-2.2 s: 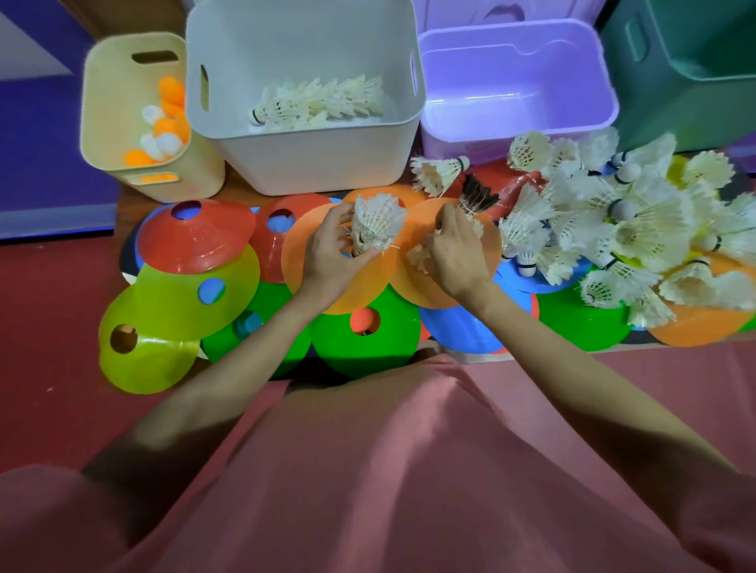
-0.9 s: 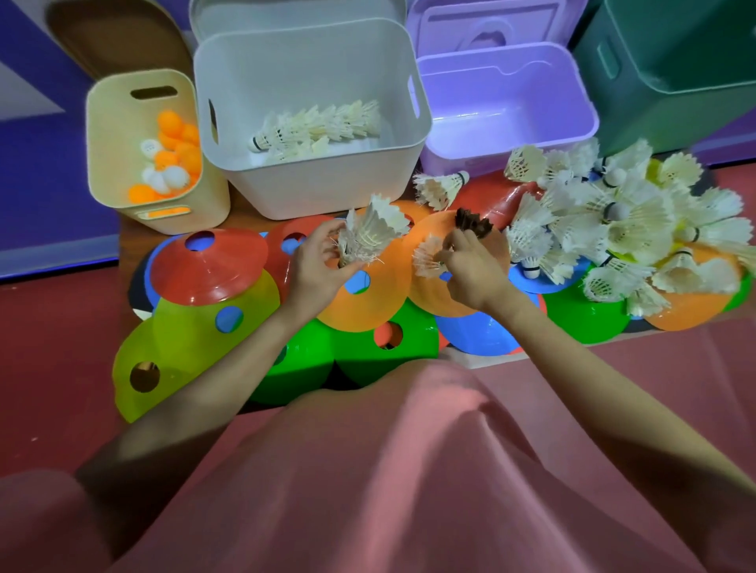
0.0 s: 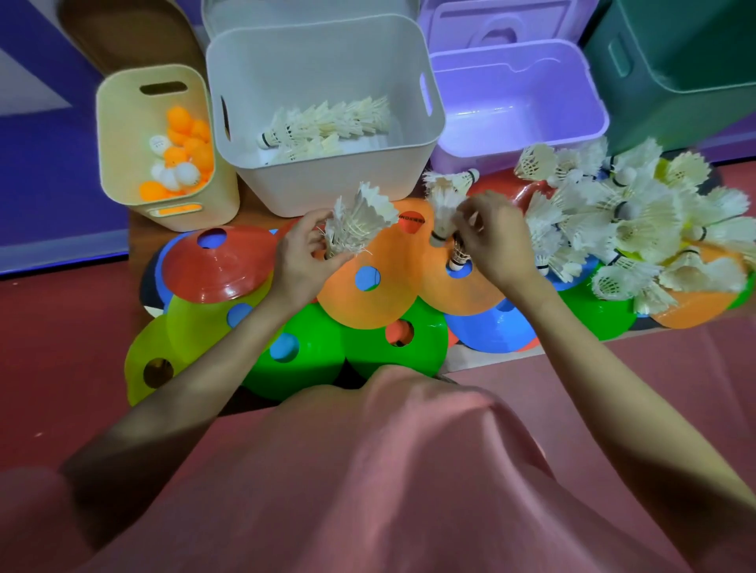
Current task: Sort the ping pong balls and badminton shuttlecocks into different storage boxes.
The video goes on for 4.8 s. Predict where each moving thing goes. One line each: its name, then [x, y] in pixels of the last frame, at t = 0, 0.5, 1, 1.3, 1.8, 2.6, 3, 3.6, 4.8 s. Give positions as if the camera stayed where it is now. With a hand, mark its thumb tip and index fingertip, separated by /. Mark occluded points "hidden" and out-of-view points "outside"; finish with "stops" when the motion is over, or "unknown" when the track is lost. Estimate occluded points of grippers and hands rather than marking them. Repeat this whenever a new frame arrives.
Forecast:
stack of white shuttlecocks: [358, 221] [365, 156] [378, 76] [373, 103] [362, 133] [372, 141] stops
white shuttlecock: [443, 215] [392, 135] hidden hidden hidden hidden hidden hidden hidden
black shuttlecock: [461, 252] [461, 252] [461, 252] [461, 252] [461, 252] [461, 252] [464, 244] [445, 227] [405, 223]
white shuttlecock: hidden hidden hidden hidden hidden hidden hidden [555, 205] [471, 166]
left hand: [354, 256]/[336, 216] [355, 196]/[340, 148] [364, 118]/[360, 82] [366, 139]/[363, 110] [352, 151]/[348, 130] [373, 125]/[376, 105] [419, 215]/[425, 197] [457, 254]/[445, 227] [413, 239]/[398, 218]
right hand: [460, 215]/[462, 223] [420, 135]/[414, 146] [406, 64]/[405, 76] [407, 101]/[407, 110] [393, 136]/[395, 134] [457, 131]/[451, 116] [469, 242]/[475, 233] [477, 230]/[470, 231] [500, 167]/[495, 161]

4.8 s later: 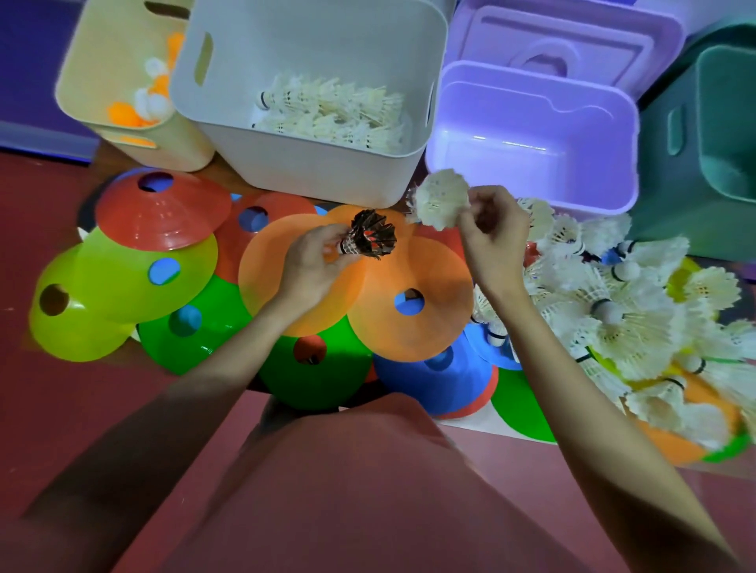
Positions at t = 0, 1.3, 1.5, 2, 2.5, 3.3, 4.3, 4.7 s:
black shuttlecock: [369, 235] [331, 219] [325, 212] [300, 208] [334, 211] [353, 209] [234, 62] [264, 83]
white shuttlecock: [438, 198] [356, 205] [350, 198] [327, 197] [357, 208] hidden hidden hidden
white shuttlecock: hidden [412, 214] [409, 205] [407, 193] [376, 199] [402, 205] hidden hidden
white shuttlecock: [535, 219] [535, 219] [535, 219] [535, 219] [535, 219] [533, 214] [341, 74] [329, 105]
left hand: [358, 256]/[351, 228] [357, 239]/[336, 202] [349, 231]/[331, 194] [321, 229]/[307, 195] [356, 240]/[351, 200] [372, 239]/[371, 198] [260, 101]/[258, 59] [272, 122]/[267, 97]
right hand: [466, 211]/[462, 202] [415, 210]/[410, 198] [423, 209]/[420, 201] [415, 207]/[416, 209] [380, 214]/[378, 210] [523, 239]/[518, 244] [356, 78]/[359, 95] [333, 99]/[338, 111]

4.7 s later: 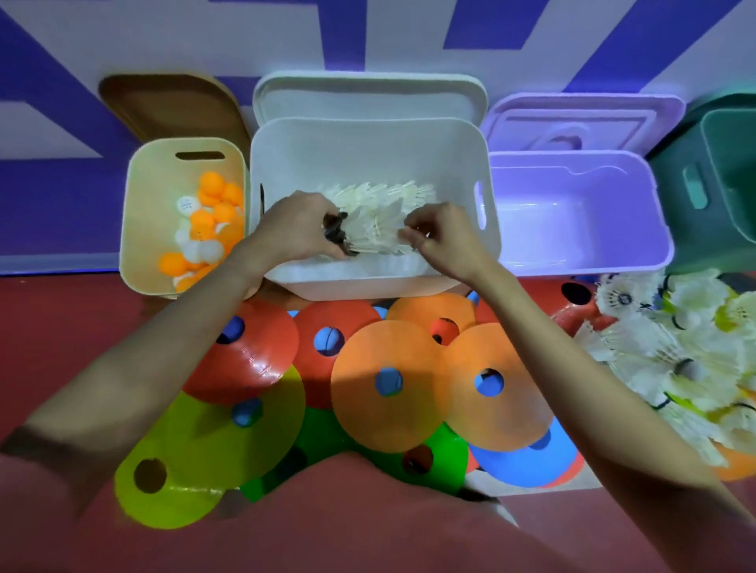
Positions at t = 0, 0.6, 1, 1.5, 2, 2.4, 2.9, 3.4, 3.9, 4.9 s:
black shuttlecock: [337, 229] [318, 273] [323, 266] stops
white shuttlecock: hidden hidden hidden hidden [659, 355] [658, 340] [688, 337] [672, 371] [663, 403] [581, 403]
white shuttlecock: hidden hidden hidden hidden hidden [683, 343] [709, 350] [712, 366] [708, 371] [569, 370]
left hand: [346, 259]/[332, 233] [320, 284]/[317, 264] [339, 252]/[337, 237] [435, 322]/[447, 310] [567, 385]/[572, 361] [640, 361]/[623, 313] [671, 352]/[645, 314] [661, 382]/[629, 339] [650, 409]/[646, 362] [568, 407]/[548, 368]
right hand: [405, 231]/[411, 240] [385, 267]/[388, 271] [389, 244]/[393, 227] [546, 350]/[547, 326] [693, 384]/[707, 358] [667, 349]/[693, 328] [721, 366]/[731, 324] [706, 383]/[724, 343] [695, 390]/[711, 385] [591, 404]/[594, 407]

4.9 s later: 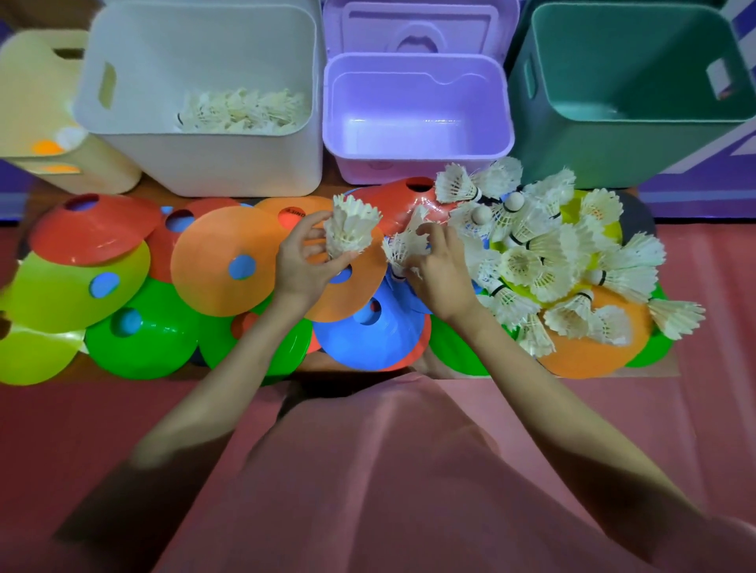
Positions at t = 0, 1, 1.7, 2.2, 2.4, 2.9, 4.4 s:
white shuttlecock: [346, 234] [362, 224] [323, 212] [247, 113] [211, 61] [226, 76] hidden
white shuttlecock: [413, 236] [381, 200] hidden hidden hidden hidden hidden
white shuttlecock: [398, 250] [398, 250] [404, 178] [229, 36] outside hidden hidden
left hand: [356, 254]/[335, 214] [370, 249]/[355, 207] [334, 238]/[315, 196] [261, 154]/[254, 94] [226, 103]/[224, 46] [236, 116]/[245, 85] [244, 101]/[253, 91]
right hand: [410, 275]/[412, 278] [434, 204]/[431, 186] [426, 186]/[426, 160] [335, 107]/[337, 72] [301, 69]/[304, 40] [263, 53]/[262, 34] [334, 138]/[332, 114]

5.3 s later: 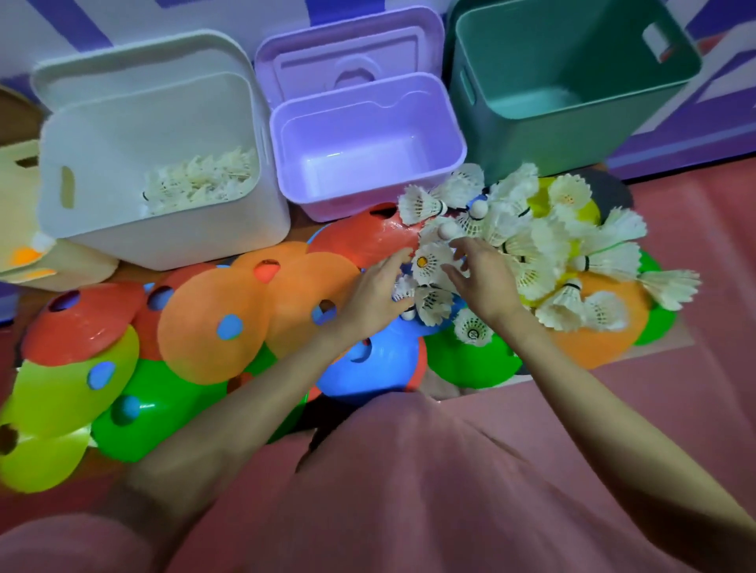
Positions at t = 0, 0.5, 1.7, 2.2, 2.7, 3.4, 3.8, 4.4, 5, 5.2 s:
white shuttlecock: [431, 262] [417, 259] [389, 257] [369, 263] [351, 259] [360, 260] [350, 252] [349, 245] [281, 230] [245, 200]
white shuttlecock: [441, 232] [441, 232] [427, 203] [374, 248] [355, 247] hidden hidden hidden hidden hidden
white shuttlecock: [404, 295] [404, 295] [404, 295] [404, 295] [400, 293] [381, 227] [358, 229] [356, 222] hidden hidden
white shuttlecock: [419, 204] [419, 204] [419, 204] [419, 204] [419, 204] [419, 204] [419, 204] [417, 212] [319, 169] [273, 166]
left hand: [414, 297]/[410, 250] [420, 280]/[407, 240] [400, 278]/[385, 251] [388, 283]/[374, 259] [363, 284]/[344, 260] [374, 284]/[358, 260] [362, 284]/[345, 263] [362, 276]/[342, 253] [294, 259]/[273, 230] [259, 238]/[240, 202]
right hand: [446, 264]/[451, 245] [439, 243]/[440, 243] [430, 221]/[444, 216] [400, 250]/[387, 242] [411, 288]/[402, 279] [404, 237]/[395, 237] [407, 216]/[394, 205] [452, 219]/[436, 211] [343, 177]/[347, 188] [287, 173]/[294, 184]

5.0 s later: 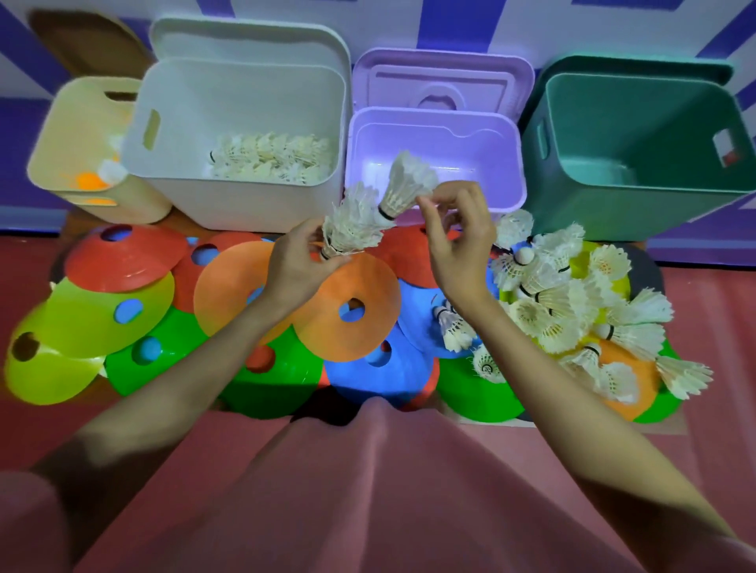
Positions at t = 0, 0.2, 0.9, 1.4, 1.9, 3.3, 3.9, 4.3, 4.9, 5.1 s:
white shuttlecock: [348, 227] [330, 193] [258, 121] [222, 182] [223, 169] hidden hidden hidden hidden hidden
white shuttlecock: [404, 184] [348, 161] [258, 89] hidden hidden hidden hidden hidden hidden hidden
white shuttlecock: [455, 328] [455, 328] [455, 328] [455, 328] [455, 328] [455, 328] [459, 324] [457, 310] [430, 288] [427, 285]
white shuttlecock: hidden hidden hidden hidden hidden [480, 309] [505, 292] [500, 298] [445, 275] [443, 272]
left hand: [353, 257]/[340, 225] [329, 229]/[320, 193] [249, 153]/[249, 118] [193, 197]/[207, 176] [206, 173]/[212, 166] [438, 350]/[460, 313] [460, 342]/[459, 312] [471, 331]/[456, 303] [435, 316]/[421, 288] [432, 313]/[417, 284]
right hand: [429, 199]/[429, 209] [378, 181]/[381, 192] [291, 120]/[297, 122] [235, 176]/[255, 171] [238, 169]/[253, 183] [507, 341]/[512, 323] [508, 308]/[512, 317] [510, 317]/[508, 316] [484, 314]/[478, 297] [476, 306]/[472, 309]

